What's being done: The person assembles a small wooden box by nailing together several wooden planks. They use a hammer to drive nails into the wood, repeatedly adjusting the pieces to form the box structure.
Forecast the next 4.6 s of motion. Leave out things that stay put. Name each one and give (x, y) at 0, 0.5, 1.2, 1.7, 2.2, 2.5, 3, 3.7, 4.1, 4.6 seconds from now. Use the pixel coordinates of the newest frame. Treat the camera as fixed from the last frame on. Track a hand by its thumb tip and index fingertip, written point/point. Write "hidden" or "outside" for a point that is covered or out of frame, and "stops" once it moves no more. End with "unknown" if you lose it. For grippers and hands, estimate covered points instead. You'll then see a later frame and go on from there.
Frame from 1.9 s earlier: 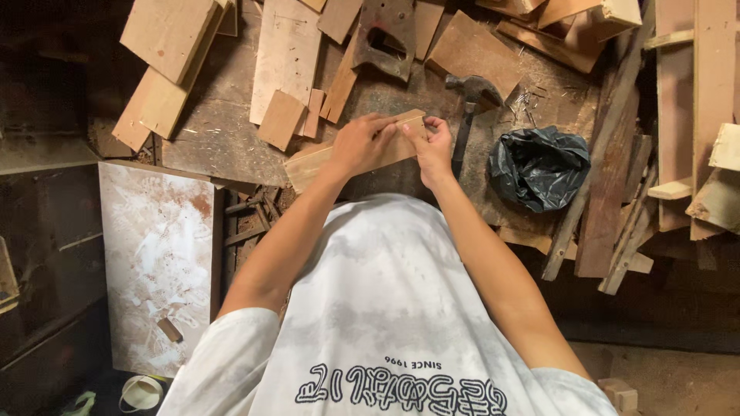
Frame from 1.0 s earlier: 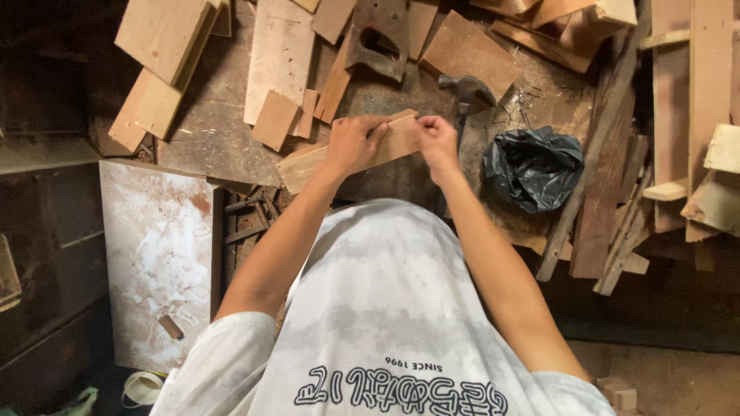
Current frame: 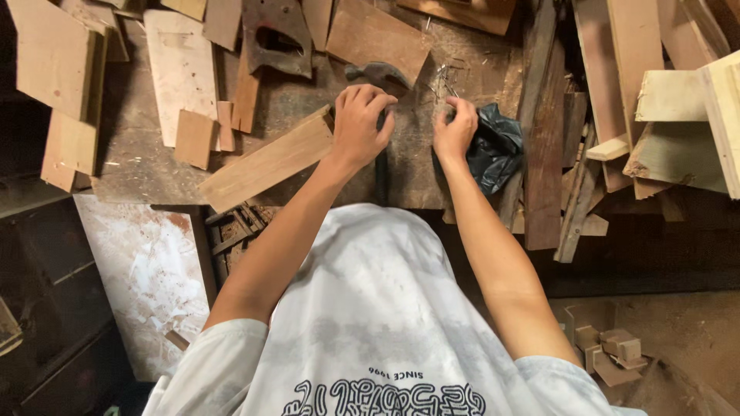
three-sided wooden box: (271, 159) (271, 159) (271, 159) (271, 159) (271, 159) (271, 159) (293, 166) (287, 173) (292, 169) (292, 168)
claw hammer: (380, 92) (380, 92) (380, 92) (380, 92) (380, 92) (380, 92) (380, 92) (380, 92) (380, 92) (406, 104)
small nail: hidden hidden hidden hidden (427, 109) (371, 117) (370, 115) (366, 119) (351, 117) (351, 116)
left hand: (391, 115)/(394, 102) (455, 160)/(457, 154) (431, 158)/(436, 145) (442, 156)/(445, 144) (424, 123)/(421, 105) (367, 122)/(366, 109) (357, 163)/(339, 115) (361, 137)/(362, 122) (349, 128)/(349, 118) (348, 125)/(347, 116)
right hand: (442, 112)/(447, 101) (474, 149)/(468, 143) (456, 151)/(458, 149) (458, 145)/(462, 143) (439, 112)/(436, 110) (380, 123)/(378, 119) (375, 118)/(374, 115) (371, 121)/(368, 116) (383, 116)/(384, 110) (397, 122)/(417, 105)

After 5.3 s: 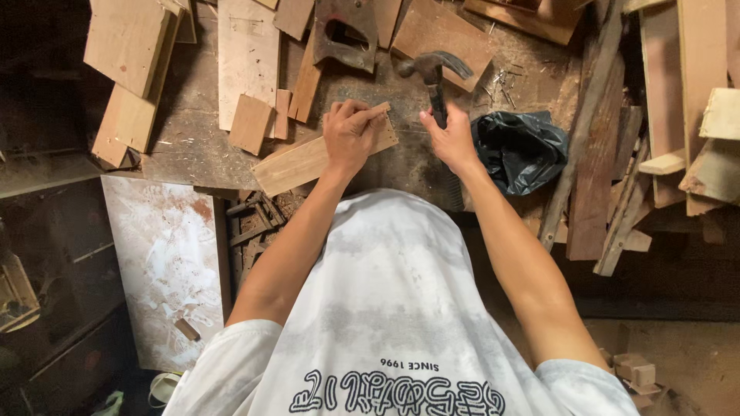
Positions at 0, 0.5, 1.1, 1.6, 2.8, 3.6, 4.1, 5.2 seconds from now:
claw hammer: (437, 97) (439, 112) (417, 135) (397, 145) (412, 138) (400, 148) (401, 144) (425, 132)
left hand: (384, 117)/(381, 111) (384, 114)/(380, 110) (379, 115)/(380, 109) (381, 117)/(381, 111) (398, 161)/(376, 99) (385, 155)/(374, 110) (385, 154)/(375, 113) (394, 127)/(386, 105)
right hand: (422, 113)/(428, 117) (424, 130)/(434, 128) (413, 148)/(426, 149) (408, 155)/(427, 154) (415, 149)/(430, 155) (414, 161)/(430, 155) (416, 154)/(433, 155) (433, 145)/(442, 152)

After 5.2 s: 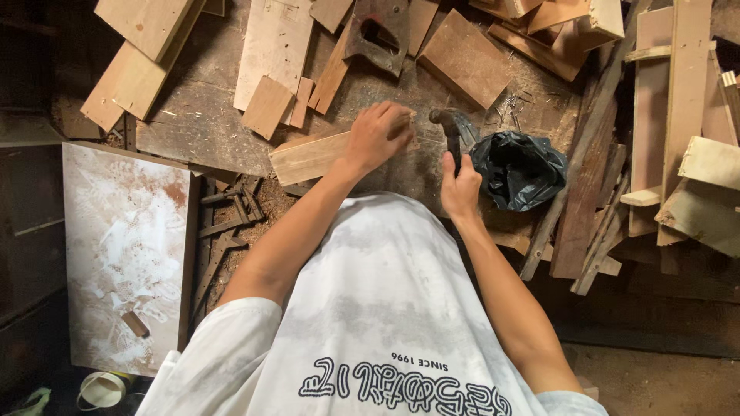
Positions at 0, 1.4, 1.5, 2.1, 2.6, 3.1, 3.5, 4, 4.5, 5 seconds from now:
claw hammer: (453, 138) (426, 144) (433, 149) (427, 156) (440, 141) (441, 154) (436, 155) (429, 149) (438, 140) (444, 147)
left hand: (410, 132)/(407, 110) (403, 155)/(400, 111) stops
right hand: (445, 155)/(449, 164) (427, 164)/(440, 165) (426, 165)/(433, 159) (434, 168)/(443, 158) (435, 160)/(444, 156) (435, 168)/(437, 162) (432, 167)/(437, 159) (433, 164)/(446, 157) (434, 156)/(447, 159) (435, 162)/(440, 158)

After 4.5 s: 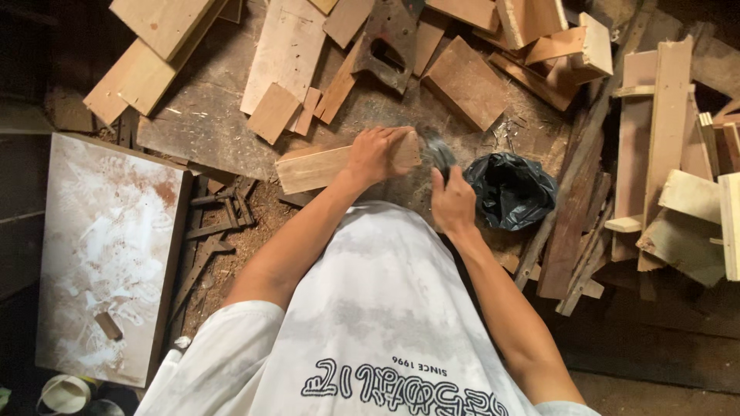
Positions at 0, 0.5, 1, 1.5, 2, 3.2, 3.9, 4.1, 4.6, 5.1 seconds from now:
three-sided wooden box: (347, 162) (346, 160) (346, 164) (347, 164) (342, 154) (383, 101) (397, 110) (401, 110) (397, 131) (376, 146)
claw hammer: (439, 155) (445, 162) (427, 159) (447, 156) (450, 147) (455, 158) stops
left hand: (405, 170)/(407, 125) (405, 169)/(409, 127) (406, 172)/(407, 128) (404, 174)/(407, 128) (393, 163)/(397, 124) (362, 79)/(370, 58) (387, 97)/(381, 76) (392, 92)/(380, 74) (361, 132)/(380, 104) (363, 185)/(371, 158)
right hand: (434, 170)/(446, 173) (435, 175)/(440, 172) (429, 176)/(442, 169) (435, 173)/(444, 172) (443, 168)/(448, 174) (395, 162)/(417, 115) (407, 158)/(404, 146) (410, 151)/(406, 141) (398, 160)/(397, 156) (401, 178)/(410, 156)

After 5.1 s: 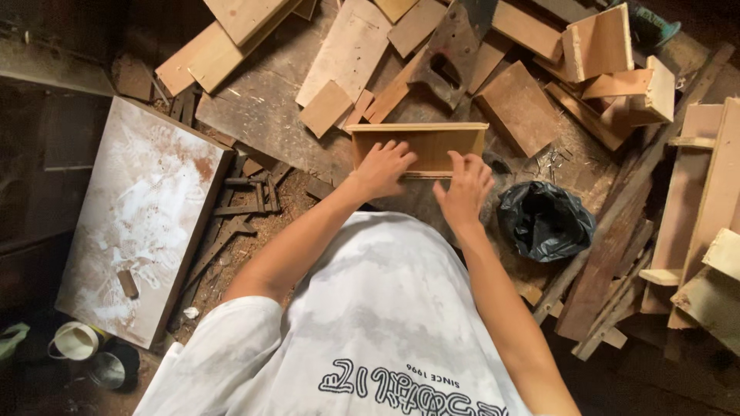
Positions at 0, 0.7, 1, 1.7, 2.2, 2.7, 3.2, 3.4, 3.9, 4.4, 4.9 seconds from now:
three-sided wooden box: (417, 150) (410, 152) (414, 129) (417, 137) (415, 160) stops
long thin wooden plank: (520, 28) (520, 28) (520, 28) outside (493, 113) (431, 175) (432, 171) (430, 176) (442, 176) (468, 140) (431, 129)
left hand: (398, 186)/(410, 161) (409, 178)/(414, 155) (439, 129)/(435, 112) (439, 134)/(437, 127) (381, 74)/(390, 86) (354, 149)/(351, 147) (354, 135)/(354, 131) (352, 140)/(349, 121) (355, 145)/(352, 127) (345, 175)/(343, 166) (373, 185)/(369, 173)
right hand: (436, 186)/(450, 166) (499, 102)/(493, 97) (512, 40)/(501, 45) (640, 28)/(643, 31) (555, 158)/(558, 151) (480, 201)/(485, 201) (481, 205)/(481, 204) (483, 204)/(484, 204) (517, 203)/(504, 199) (468, 147)/(485, 133) (420, 153)/(453, 132)

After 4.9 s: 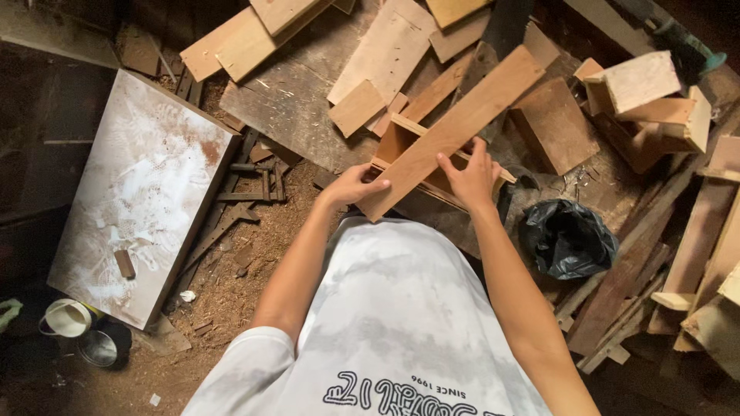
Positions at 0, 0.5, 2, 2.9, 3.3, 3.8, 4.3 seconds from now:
three-sided wooden box: (437, 165) (430, 185) (430, 185) (507, 105) (526, 60) stops
long thin wooden plank: (451, 132) (492, 122) (464, 90) (371, 62) (372, 63) stops
left hand: (387, 186)/(382, 172) (393, 174)/(385, 165) (388, 134)/(387, 136) (328, 117)/(338, 121) (328, 126)/(336, 134) (325, 134)/(323, 135) (357, 152)/(324, 120)
right hand: (438, 156)/(473, 137) (485, 141)/(510, 130) (430, 147)/(448, 122) (518, 126)/(525, 128) (517, 102)/(518, 105) (415, 160)/(414, 155) (409, 162)/(411, 156)

